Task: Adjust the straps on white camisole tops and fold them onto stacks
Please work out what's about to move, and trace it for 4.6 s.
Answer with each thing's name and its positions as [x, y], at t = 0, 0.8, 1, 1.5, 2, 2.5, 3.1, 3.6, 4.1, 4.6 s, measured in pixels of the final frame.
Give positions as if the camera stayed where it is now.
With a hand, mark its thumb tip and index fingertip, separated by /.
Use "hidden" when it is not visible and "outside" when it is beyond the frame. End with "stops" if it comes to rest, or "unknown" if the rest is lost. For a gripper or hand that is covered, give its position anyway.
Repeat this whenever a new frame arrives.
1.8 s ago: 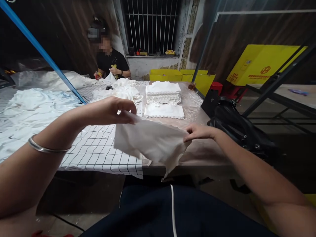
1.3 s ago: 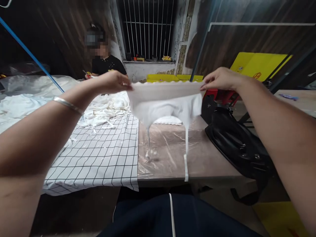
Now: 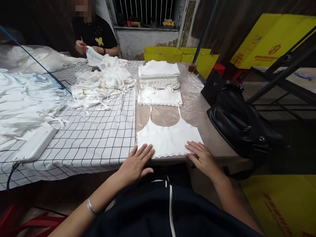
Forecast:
white camisole top: [169, 140] [167, 141] [170, 139] [160, 143] [174, 138] [168, 136] [165, 142] [167, 143] stops
left hand: [153, 167]/[154, 150] [168, 161]/[169, 142] [167, 160]/[170, 142] [147, 119]/[162, 123] [154, 118]/[160, 114] [152, 111]/[158, 110] [155, 136]/[155, 135] [157, 137]/[156, 136] [158, 134]/[157, 137] [157, 134]/[158, 136]
right hand: [189, 150]/[187, 146] [149, 103]/[149, 106] [151, 91]/[151, 92] [156, 122]/[152, 121] [157, 139]/[153, 143] [161, 144]/[161, 146] [162, 115]/[167, 116] [160, 121]/[163, 122] [155, 128]/[158, 129] [155, 132]/[157, 132]

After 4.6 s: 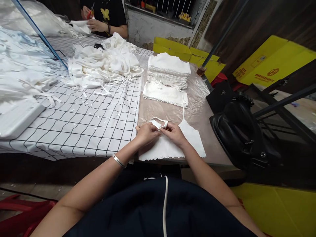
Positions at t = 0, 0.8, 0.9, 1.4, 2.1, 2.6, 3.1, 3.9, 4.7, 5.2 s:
left hand: [160, 132]/[160, 134] [161, 167]/[164, 150] [161, 167]/[165, 150] [161, 165]/[163, 151] [183, 111]/[180, 111] [185, 107]/[185, 107] [192, 84]/[192, 83] [186, 126]/[186, 122] [186, 120]/[184, 123] [197, 123]/[200, 125]
right hand: [159, 129]/[161, 130] [154, 107]/[154, 106] [153, 106]/[152, 106] [175, 108]/[174, 113] [179, 147]/[179, 136] [178, 147]/[179, 136] [179, 146]/[179, 137] [198, 124]/[196, 128] [199, 134]/[196, 138] [203, 134]/[201, 135]

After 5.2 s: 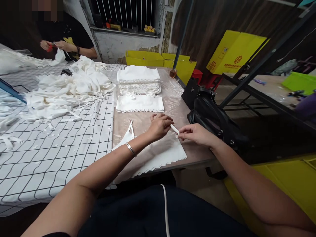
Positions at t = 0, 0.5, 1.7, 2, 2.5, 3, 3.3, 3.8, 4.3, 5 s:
white camisole top: [154, 154] [154, 153] [152, 152] [151, 152] [153, 152] [151, 156] [151, 156] [151, 155] [144, 150] [147, 155]
left hand: [171, 126]/[175, 126] [171, 122]/[176, 121] [170, 114]/[174, 113] [167, 109]/[168, 109] [158, 136]/[155, 134] [162, 142]/[161, 142] [161, 141]/[161, 143] [161, 140]/[160, 143] [170, 180]/[172, 157] [118, 167]/[109, 172]
right hand: [177, 136]/[177, 137] [173, 125]/[170, 127] [172, 121]/[170, 123] [172, 131]/[171, 132] [167, 123]/[169, 122] [159, 135]/[161, 133] [160, 137]/[160, 136] [163, 139]/[164, 139] [154, 111]/[153, 107] [175, 137]/[182, 137]

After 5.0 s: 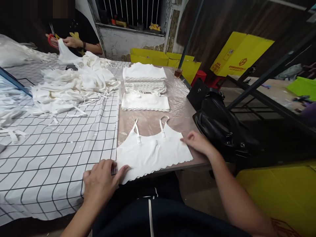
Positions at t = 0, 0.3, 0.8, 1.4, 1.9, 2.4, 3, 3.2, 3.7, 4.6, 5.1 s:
white camisole top: [153, 154] [159, 156] [151, 68] [146, 101] stops
white camisole top: hidden hidden hidden hidden hidden [103, 78] [60, 81] [83, 75] [152, 134] [156, 129] [142, 108]
left hand: [123, 165]/[113, 170] [126, 161]/[120, 165] [119, 69]/[120, 63] [125, 105]/[127, 101] [129, 98]/[127, 98] [111, 85]/[112, 81] [29, 40]/[36, 49] [42, 0]/[42, 9] [126, 114]/[123, 113] [147, 124]/[142, 112] [139, 69]/[137, 61]
right hand: [181, 138]/[187, 137] [186, 140]/[192, 142] [179, 70]/[184, 70] [167, 106]/[170, 103] [157, 122]/[157, 119] [157, 125]/[157, 123] [156, 121]/[156, 118] [147, 103]/[149, 103] [159, 137]/[162, 126] [148, 99]/[159, 103] [155, 134]/[157, 130]

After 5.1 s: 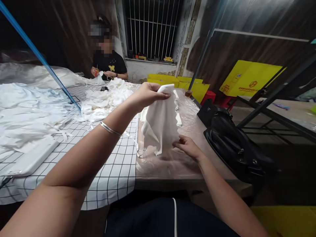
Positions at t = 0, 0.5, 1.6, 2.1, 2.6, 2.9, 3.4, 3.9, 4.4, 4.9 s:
white camisole top: [160, 122] [166, 118] [166, 131] [154, 94] [169, 143] [170, 143] [175, 160] [174, 159] [170, 159] [173, 159]
left hand: [164, 95]/[164, 90] [144, 98]/[141, 97] [128, 117]/[120, 114] [125, 71]/[119, 72] [184, 171]/[188, 161] [147, 157]/[149, 155] [150, 160]/[152, 158] [150, 147]/[148, 144] [145, 142]/[143, 140] [148, 166]/[144, 163]
right hand: [171, 143]/[172, 141] [204, 110]/[205, 110] [211, 125]/[213, 122] [178, 98]/[187, 97] unknown

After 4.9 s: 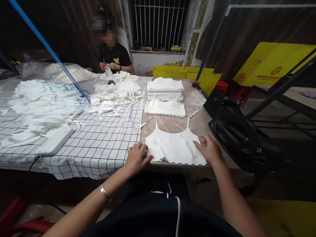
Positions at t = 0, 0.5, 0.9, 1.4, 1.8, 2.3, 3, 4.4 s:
white camisole top: [174, 147] [172, 145] [171, 146] [170, 146] [169, 145] [167, 144] [165, 146] [163, 146]
left hand: [150, 152]/[147, 150] [150, 165]/[151, 154] [146, 160]/[146, 162] [163, 171]/[162, 151] [172, 165]/[173, 149] [173, 166]/[174, 149] [159, 125]/[165, 128] [162, 126]/[158, 131]
right hand: [195, 142]/[199, 139] [194, 136]/[197, 137] [199, 152]/[206, 156] [185, 148]/[184, 145] [153, 124]/[156, 122] [157, 104]/[156, 103] [169, 136]/[171, 142] [164, 131]/[166, 132]

